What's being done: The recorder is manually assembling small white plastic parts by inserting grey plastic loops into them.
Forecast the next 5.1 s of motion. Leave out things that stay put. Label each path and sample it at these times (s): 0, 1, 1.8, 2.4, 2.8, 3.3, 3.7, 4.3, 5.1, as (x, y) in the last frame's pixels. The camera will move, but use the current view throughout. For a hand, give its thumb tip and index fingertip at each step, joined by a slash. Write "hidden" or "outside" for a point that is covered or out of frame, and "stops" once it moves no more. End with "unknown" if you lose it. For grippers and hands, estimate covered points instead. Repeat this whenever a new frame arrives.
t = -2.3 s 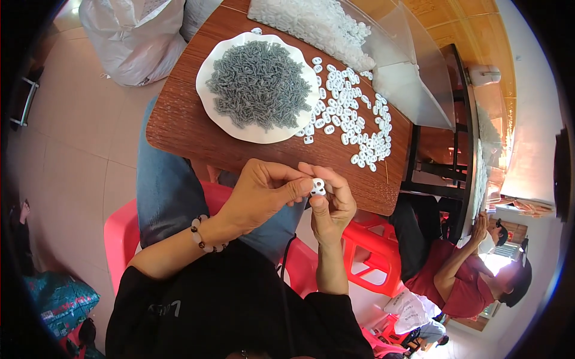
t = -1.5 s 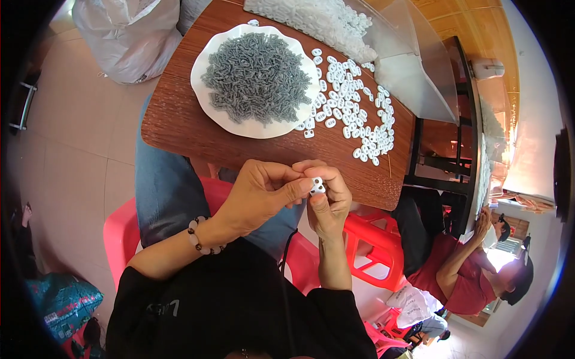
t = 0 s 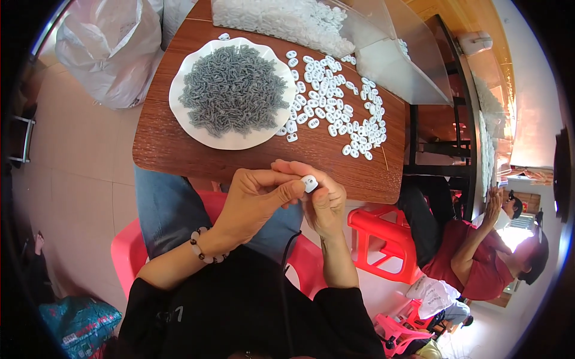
small white plastic part: (309, 183) (316, 167) (318, 159) (315, 175) (317, 178) (312, 174) (309, 175) (308, 174) (312, 177)
left hand: (300, 188)/(304, 187) (306, 167)/(312, 171) (308, 157)/(315, 164) (308, 180)/(316, 177) (311, 185)/(320, 183) (308, 182)/(316, 179) (304, 181)/(312, 178) (305, 182)/(312, 178) (308, 188)/(312, 180)
right hand: (322, 192)/(293, 164) (329, 169)/(303, 155) (328, 161)/(305, 143) (327, 171)/(319, 164) (327, 172)/(316, 166) (323, 168)/(313, 163) (319, 169)/(309, 164) (317, 166)/(308, 164) (322, 173)/(317, 168)

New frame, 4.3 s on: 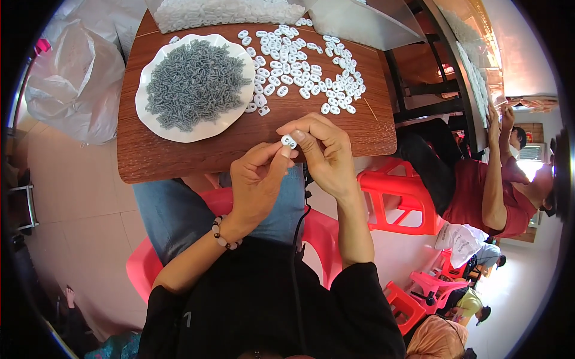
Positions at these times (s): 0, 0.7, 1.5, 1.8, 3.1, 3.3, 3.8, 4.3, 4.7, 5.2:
left hand: (288, 151)/(294, 145) (292, 157)/(295, 147) (292, 158)/(295, 152) (291, 156)/(295, 155) (287, 151)/(291, 144) (287, 147)/(291, 142) (279, 143)/(292, 144) (281, 149)/(283, 133) (284, 153)/(284, 136) (280, 153)/(287, 140)
right hand: (294, 131)/(284, 132) (301, 137)/(294, 133) (303, 146)/(295, 136) (304, 146)/(297, 134) (302, 144)/(303, 150) (302, 143)/(300, 149) (308, 143)/(303, 144) (299, 147)/(299, 133) (297, 145)/(298, 142) (298, 143)/(298, 148)

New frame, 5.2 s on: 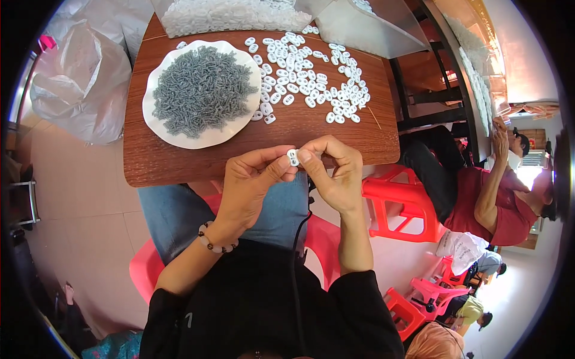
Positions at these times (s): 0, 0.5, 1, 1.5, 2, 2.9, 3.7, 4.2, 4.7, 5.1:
small white plastic part: (293, 158) (293, 158) (281, 151) (283, 148) (280, 150) (278, 157) (280, 162) (281, 170) stops
wooden toothpick: (375, 118) (375, 118) (374, 114) (376, 110) (310, 139) (288, 166) (286, 167) (286, 171) (286, 171) (290, 163)
left hand: (285, 162)/(292, 149) (286, 159)/(292, 151) (276, 152)/(282, 149) (276, 149)/(281, 142) (270, 152)/(278, 144) (272, 156)/(280, 148) (277, 162)/(281, 155) (276, 167)/(282, 162) stops
right hand: (303, 152)/(303, 157) (305, 152)/(303, 155) (381, 112)/(384, 114) (380, 113)/(381, 117) (312, 146)/(309, 148) (304, 165)/(302, 164) (298, 171)/(303, 174) (302, 171)/(300, 173) (293, 165)/(295, 168) (295, 166)/(298, 155)

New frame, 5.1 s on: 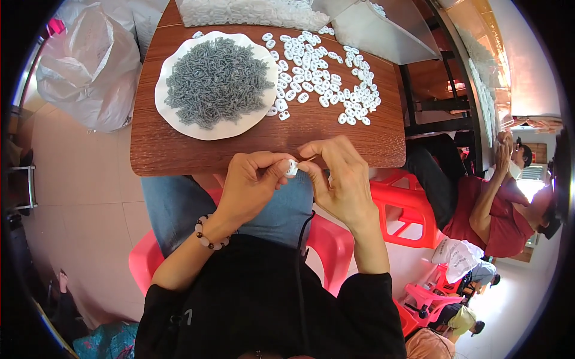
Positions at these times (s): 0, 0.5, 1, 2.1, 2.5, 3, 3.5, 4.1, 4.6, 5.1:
wooden toothpick: (307, 160) (303, 165) (300, 169) (314, 167) (304, 162) (303, 162) (301, 162) (304, 165) (308, 165) (314, 156)
right hand: (308, 164)/(312, 153) (311, 168)/(315, 165) (301, 174)/(306, 174) (304, 167)/(310, 163) (309, 167)/(314, 157) (306, 164)/(311, 162) (309, 164)/(310, 161) (308, 164)/(309, 164) (318, 164)/(319, 164) (318, 159)/(321, 159)

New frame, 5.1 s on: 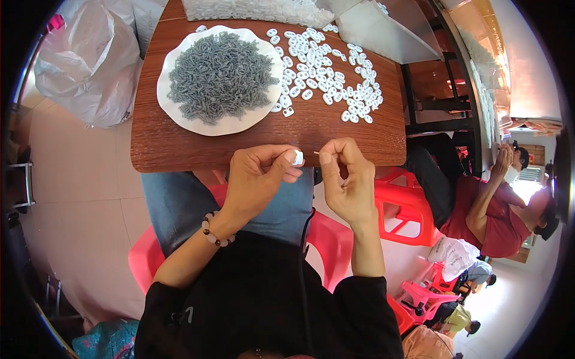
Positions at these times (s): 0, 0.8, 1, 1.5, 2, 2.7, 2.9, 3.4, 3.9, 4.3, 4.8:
small white plastic part: (297, 158) (304, 168) (306, 167) (306, 181) (287, 190) (261, 213) (273, 217) (275, 207) (271, 213) (269, 196) (267, 195)
wooden toothpick: (318, 153) (324, 178) (332, 175) hidden hidden hidden (305, 225) (306, 217) (307, 209) (307, 202) (300, 202)
left hand: (293, 155)/(299, 154) (302, 171)/(304, 167) (306, 169)/(308, 170) (306, 183)/(296, 200) (289, 189)/(286, 207) (260, 203)/(244, 227) (275, 211)/(255, 228) (281, 211)/(274, 216) (259, 197)/(256, 213) (259, 188)/(267, 206) (262, 190)/(265, 204)
right hand: (322, 157)/(325, 156) (311, 173)/(315, 179) (315, 172)/(320, 177) (307, 190)/(313, 197) (292, 195)/(294, 204) (332, 192)/(330, 200) (284, 226)/(287, 211) (281, 206)/(284, 204) (276, 221)/(278, 225) (282, 202)/(284, 190) (271, 205)/(276, 191)

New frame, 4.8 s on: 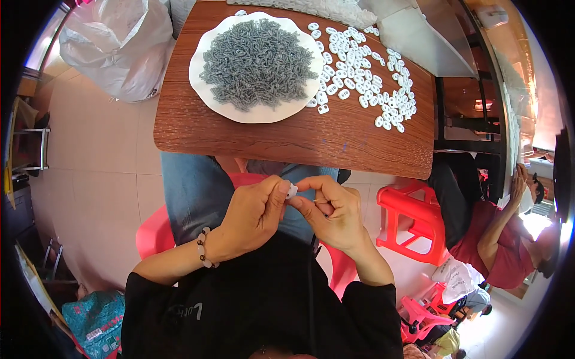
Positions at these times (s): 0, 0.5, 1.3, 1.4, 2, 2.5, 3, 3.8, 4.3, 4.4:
wooden toothpick: (323, 203) (318, 215) (303, 186) (303, 186) (301, 188) (297, 188) (299, 186) (310, 186) (316, 187) (318, 187)
left hand: (287, 185)/(287, 199) (288, 190)/(300, 181) (285, 180)/(291, 176) (285, 180)/(291, 178) (288, 181)/(291, 183) (287, 181)/(290, 182) (285, 182)/(289, 177) (286, 186)/(294, 186) (286, 184)/(290, 180) (286, 183)/(290, 179)
right hand: (294, 201)/(301, 188) (307, 199)/(311, 197) (314, 191)/(318, 187) (313, 191)/(317, 190) (309, 192)/(315, 193) (305, 192)/(311, 190) (309, 185)/(308, 187) (307, 187)/(307, 186) (300, 182)/(300, 180) (298, 184)/(300, 177)

